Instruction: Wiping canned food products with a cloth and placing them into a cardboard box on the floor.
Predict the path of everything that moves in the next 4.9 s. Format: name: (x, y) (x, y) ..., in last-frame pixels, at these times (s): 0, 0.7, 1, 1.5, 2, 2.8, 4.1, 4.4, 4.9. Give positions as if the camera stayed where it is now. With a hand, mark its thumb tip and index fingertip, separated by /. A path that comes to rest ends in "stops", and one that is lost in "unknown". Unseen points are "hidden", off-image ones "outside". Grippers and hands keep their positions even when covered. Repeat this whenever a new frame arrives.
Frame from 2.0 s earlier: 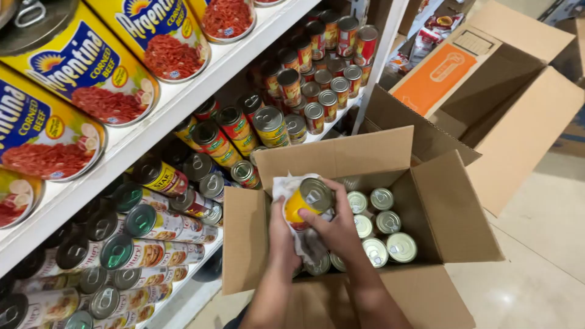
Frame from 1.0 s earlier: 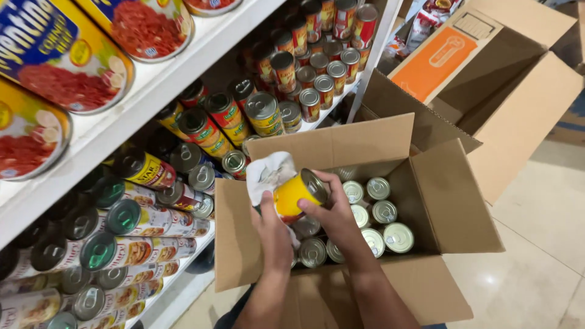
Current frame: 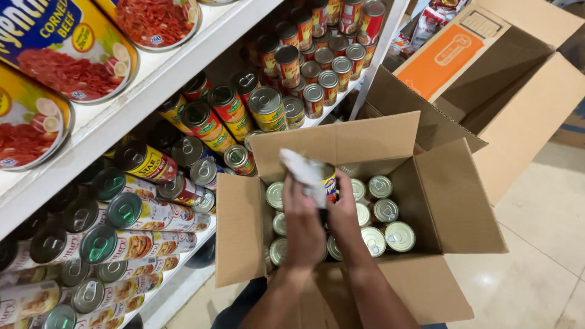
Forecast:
white wiping cloth: (304, 175) (310, 168) (302, 180) (334, 175) (324, 185) (329, 174) (318, 192) (304, 198) (300, 208)
yellow Argentina corned beef can: (326, 186) (329, 190) (320, 195) (330, 192) (339, 189) (343, 184) (326, 186) (325, 193) (320, 181)
left hand: (307, 197)/(305, 168) (314, 195)/(301, 167) (292, 186)/(300, 172) (340, 201)/(320, 167) (319, 196)/(309, 169) (338, 202)/(318, 171) (325, 207)/(297, 181) (300, 195)/(316, 189) (284, 197)/(294, 185)
right hand: (318, 190)/(326, 170) (328, 185)/(322, 179) (324, 190)/(324, 177) (346, 180)/(337, 169) (342, 182)/(336, 178) (342, 184)/(339, 172) (350, 176)/(327, 176) (334, 186)/(325, 172) (322, 196)/(332, 164)

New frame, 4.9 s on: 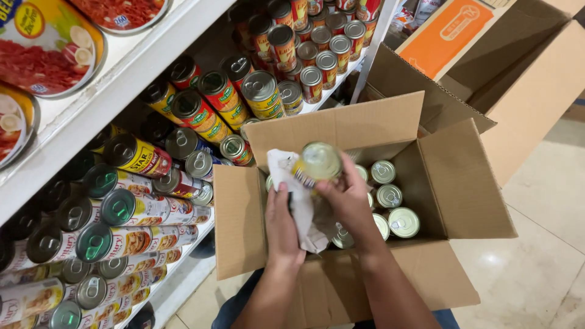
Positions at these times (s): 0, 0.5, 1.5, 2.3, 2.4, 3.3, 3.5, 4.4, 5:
white wiping cloth: (297, 196) (296, 167) (287, 192) (289, 190) (288, 191) (268, 165) (262, 165) (290, 154) (323, 154)
yellow Argentina corned beef can: (316, 168) (318, 181) (337, 17) outside outside hidden hidden hidden hidden
yellow Argentina corned beef can: hidden hidden hidden hidden hidden hidden hidden (321, 170) (339, 171)
left hand: (279, 186)/(290, 172) (298, 196)/(293, 175) (275, 196)/(273, 186) (277, 192)/(278, 187) (274, 194)/(276, 188) (253, 172)/(262, 172) (240, 174)/(251, 173) (277, 173)/(280, 158) (321, 164)/(314, 142)
right hand: (319, 184)/(329, 150) (306, 198)/(312, 155) (371, 3)/outside outside outside (397, 98)/(399, 88) (346, 164)/(341, 158) (332, 168)/(313, 166) (354, 150)/(332, 155)

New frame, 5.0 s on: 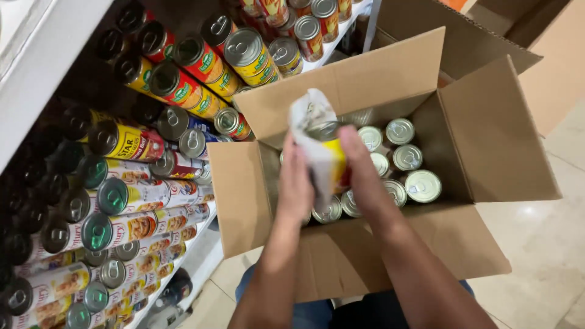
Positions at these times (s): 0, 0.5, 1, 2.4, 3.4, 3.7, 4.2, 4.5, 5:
white wiping cloth: (313, 137) (326, 134) (303, 140) (311, 137) (303, 151) (313, 151) (319, 160) (323, 143) (329, 158)
yellow Argentina corned beef can: (333, 155) (335, 150) (337, 144) (338, 145) (320, 162) (334, 150) (334, 158) (344, 151) (343, 147)
left hand: (309, 150)/(303, 122) (339, 163)/(322, 130) (323, 164)/(289, 136) (317, 160)/(290, 132) (284, 156)/(296, 132) (312, 167)/(295, 136) (296, 154)/(312, 137) (331, 170)/(307, 136) (319, 160)/(314, 135)
right hand: (348, 131)/(324, 136) (355, 128)/(321, 129) (352, 125)/(312, 126) (358, 130)/(320, 129) (337, 141)/(311, 137) (333, 141)/(324, 131) (351, 135)/(330, 135) (348, 137)/(331, 136) (369, 130)/(343, 121)

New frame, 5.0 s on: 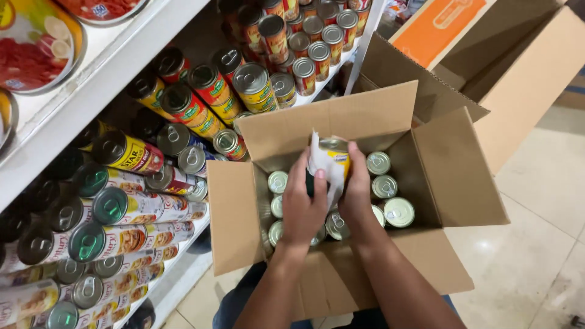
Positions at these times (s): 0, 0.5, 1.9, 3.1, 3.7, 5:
white wiping cloth: (324, 169) (314, 180) (327, 172) (337, 174) (327, 179) (320, 168)
yellow Argentina corned beef can: (335, 162) (327, 172) (345, 171) (351, 173) (340, 172) hidden
left hand: (316, 170)/(311, 149) (297, 163)/(310, 159) (322, 174)/(321, 155) (334, 181)/(323, 157) (316, 175)/(317, 160) (351, 193)/(346, 171)
right hand: (357, 148)/(335, 140) (339, 157)/(324, 146) (361, 157)/(340, 151) (373, 155)/(349, 156) (361, 151)/(335, 151) (353, 167)/(334, 152)

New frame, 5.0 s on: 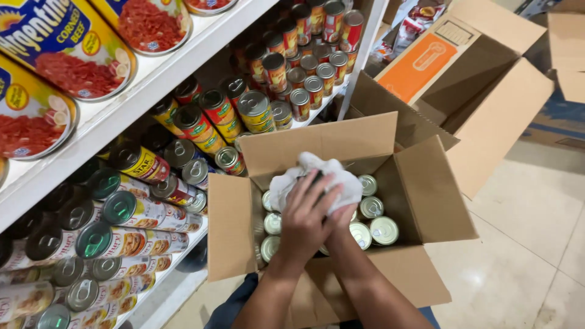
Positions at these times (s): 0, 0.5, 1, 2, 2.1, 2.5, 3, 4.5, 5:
white wiping cloth: (317, 183) (310, 186) (318, 198) (333, 189) (325, 186) (330, 196) (322, 190) (308, 196) (319, 192)
yellow Argentina corned beef can: hidden hidden (345, 194) (357, 172) (351, 173) (351, 174) (344, 177) (315, 188) (330, 196)
left hand: (344, 206)/(340, 186) (331, 195)/(319, 173) (309, 183)/(312, 178) (352, 212)/(338, 183) (340, 206)/(335, 180) (335, 211)/(328, 191) (326, 198)/(311, 176) (291, 184)/(304, 182) (319, 192)/(325, 181)
right hand: (347, 187)/(329, 173) (348, 180)/(333, 171) (363, 178)/(341, 175) (384, 167)/(352, 160) (381, 166)/(345, 160) (378, 165)/(353, 162) (365, 168)/(343, 164) (329, 173)/(317, 180) (354, 174)/(326, 180)

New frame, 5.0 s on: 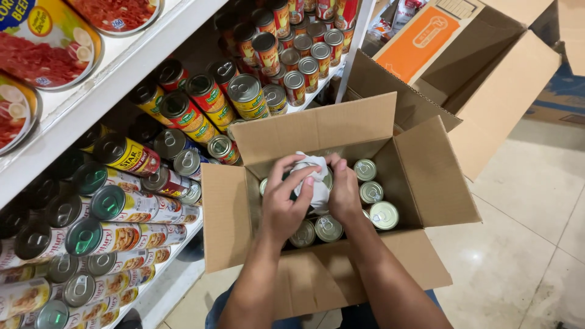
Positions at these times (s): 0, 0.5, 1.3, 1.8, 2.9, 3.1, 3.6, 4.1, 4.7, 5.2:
white wiping cloth: (311, 179) (299, 180) (301, 186) (278, 183) (303, 197) (293, 175) (283, 182) (290, 188) (289, 191) (291, 203)
yellow Argentina corned beef can: (323, 183) (321, 182) (319, 182) (287, 167) (302, 172) (304, 168) (301, 168) (302, 171) (300, 165) (297, 157)
left hand: (311, 179)/(316, 168) (318, 189)/(320, 179) (295, 175)/(299, 162) (263, 168)/(261, 154) (283, 177)/(287, 159) (308, 184)/(285, 158) (277, 176)/(289, 172) (276, 170)/(277, 150) (273, 171)/(276, 157) (276, 175)/(281, 164)
right hand: (346, 159)/(318, 167) (332, 164)/(321, 169) (343, 156)/(320, 162) (308, 160)/(297, 156) (343, 149)/(304, 147) (337, 151)/(307, 145) (296, 168)/(308, 153) (301, 173)/(300, 155) (301, 171)/(304, 149) (293, 174)/(312, 137)

